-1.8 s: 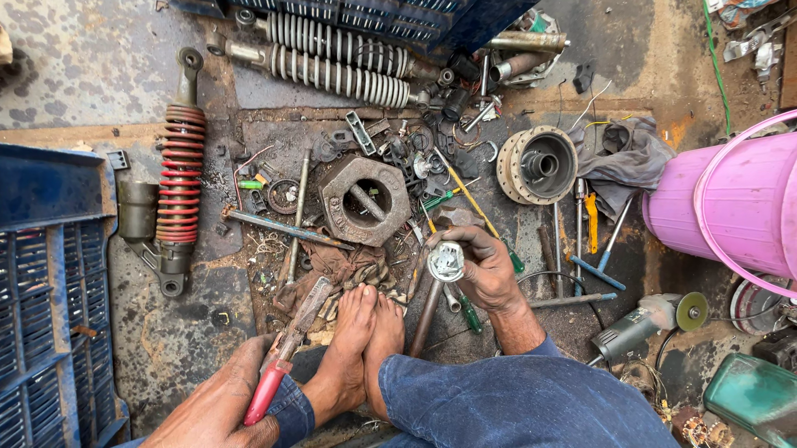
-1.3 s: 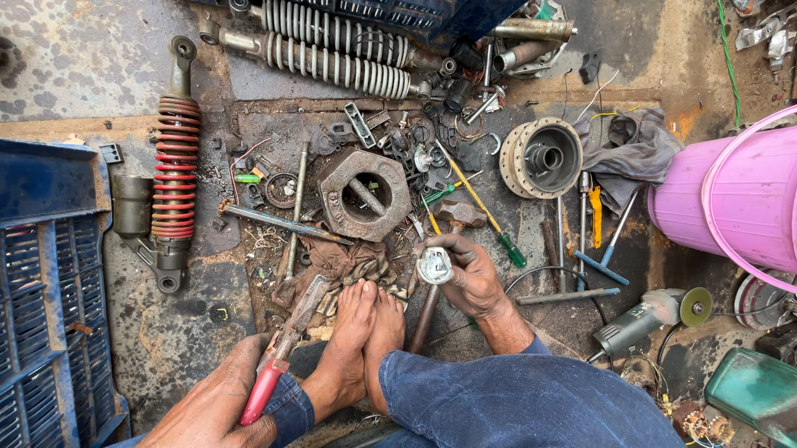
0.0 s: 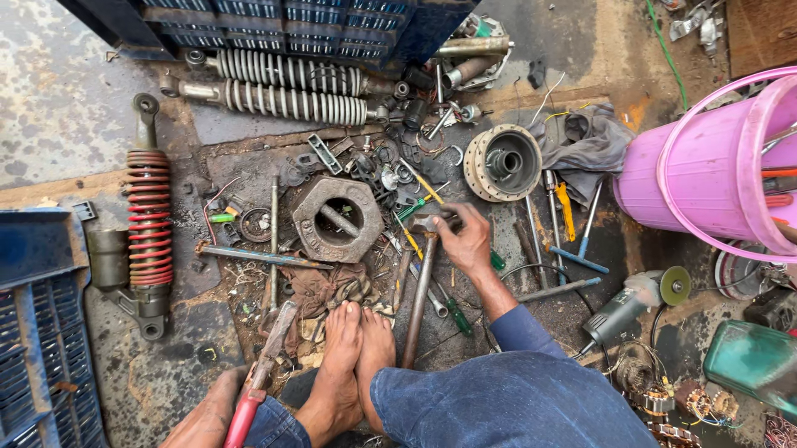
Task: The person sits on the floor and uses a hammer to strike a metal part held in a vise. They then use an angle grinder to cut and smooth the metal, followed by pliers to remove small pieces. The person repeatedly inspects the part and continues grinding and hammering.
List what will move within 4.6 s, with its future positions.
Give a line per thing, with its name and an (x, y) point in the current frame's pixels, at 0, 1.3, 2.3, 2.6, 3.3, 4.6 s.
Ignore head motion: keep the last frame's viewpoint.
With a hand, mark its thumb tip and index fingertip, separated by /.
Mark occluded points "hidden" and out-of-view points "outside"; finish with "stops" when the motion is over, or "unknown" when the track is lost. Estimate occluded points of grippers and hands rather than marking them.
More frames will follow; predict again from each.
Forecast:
small round silver metal part: hidden (407, 194) (391, 217) (378, 220) (369, 223) (384, 245)
left hand: (315, 400)/(295, 333) (348, 312)/(359, 312) (273, 436)/(266, 363) outside/(247, 364) outside/(240, 364) outside/(240, 373)
right hand: (437, 221)/(442, 210) (417, 196)/(412, 186) (402, 223)/(400, 216) (387, 226)/(389, 220) (372, 235)/(377, 216) (398, 248)/(384, 231)

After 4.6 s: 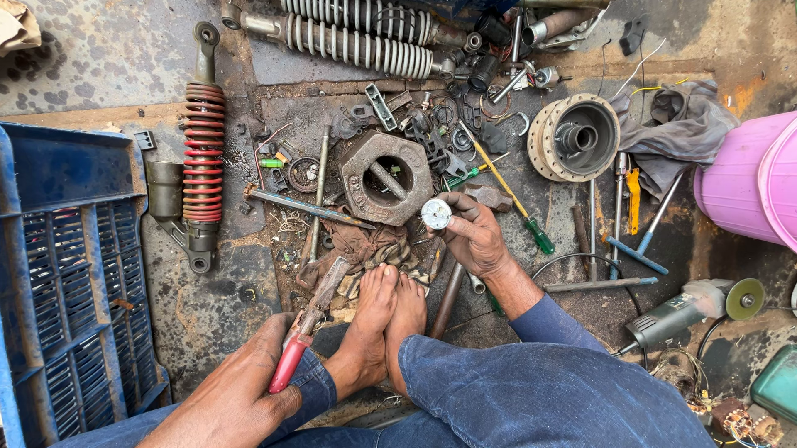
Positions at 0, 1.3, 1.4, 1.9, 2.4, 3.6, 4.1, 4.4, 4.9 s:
red-handled pliers: (306, 325) (305, 324) (304, 324) (328, 300) (361, 255) (346, 229) (353, 232) (359, 232) (362, 238)
small round silver metal part: (436, 214) (415, 187) (415, 186) (402, 211) (398, 208) (380, 194) (387, 200) (393, 199) (392, 205)
left hand: (299, 398)/(282, 316) (300, 395)/(285, 322) (299, 393)/(284, 322) (320, 344)/(300, 302) (361, 278)/(334, 238) (329, 266)/(319, 219) (337, 268)/(329, 221) (355, 259)/(335, 234) (357, 266)/(336, 236)
right hand: (451, 219)/(437, 199) (419, 200)/(421, 180) (419, 198)/(419, 182) (406, 219)/(408, 208) (401, 219)/(407, 213) (412, 230)/(416, 218) (410, 231)/(414, 218) (411, 230)/(415, 218) (483, 221)/(492, 215)

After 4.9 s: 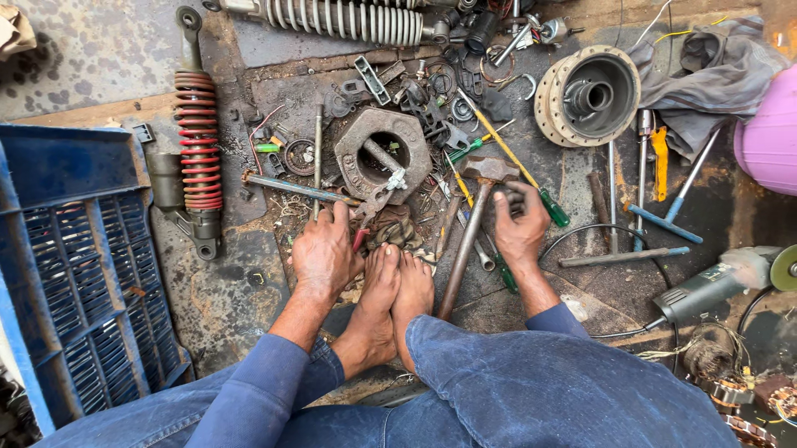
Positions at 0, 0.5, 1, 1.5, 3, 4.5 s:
red-handled pliers: (366, 217) (361, 235) (367, 225) (374, 214) (380, 209) (376, 197)
small round silver metal part: (396, 180) (398, 181) (401, 181) (405, 180) (411, 171) (413, 161)
long steel chisel: (301, 189) (301, 189) (289, 176) (469, 152) (489, 177) (448, 152)
left hand: (363, 245)/(340, 216) (366, 246)/(335, 216) (371, 238)/(343, 215) (378, 240)/(346, 215) (385, 246)/(352, 210) (369, 222)/(347, 193)
right hand: (494, 193)/(505, 186) (340, 198)/(326, 185) (287, 177)/(293, 173) (446, 158)/(449, 142) (466, 182)/(478, 169) (425, 162)/(439, 147)

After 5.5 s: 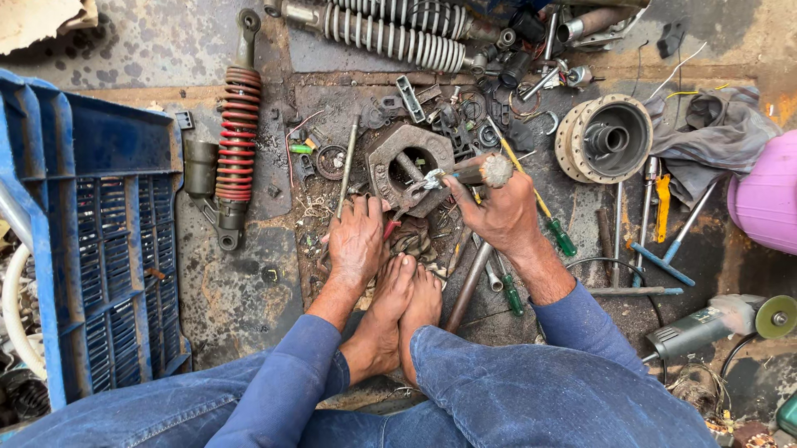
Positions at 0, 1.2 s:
long steel chisel: (471, 173) (490, 180)
left hand: (383, 235)/(375, 209) (402, 230)/(372, 205)
right hand: (448, 181)/(460, 163) (461, 185)/(474, 175)

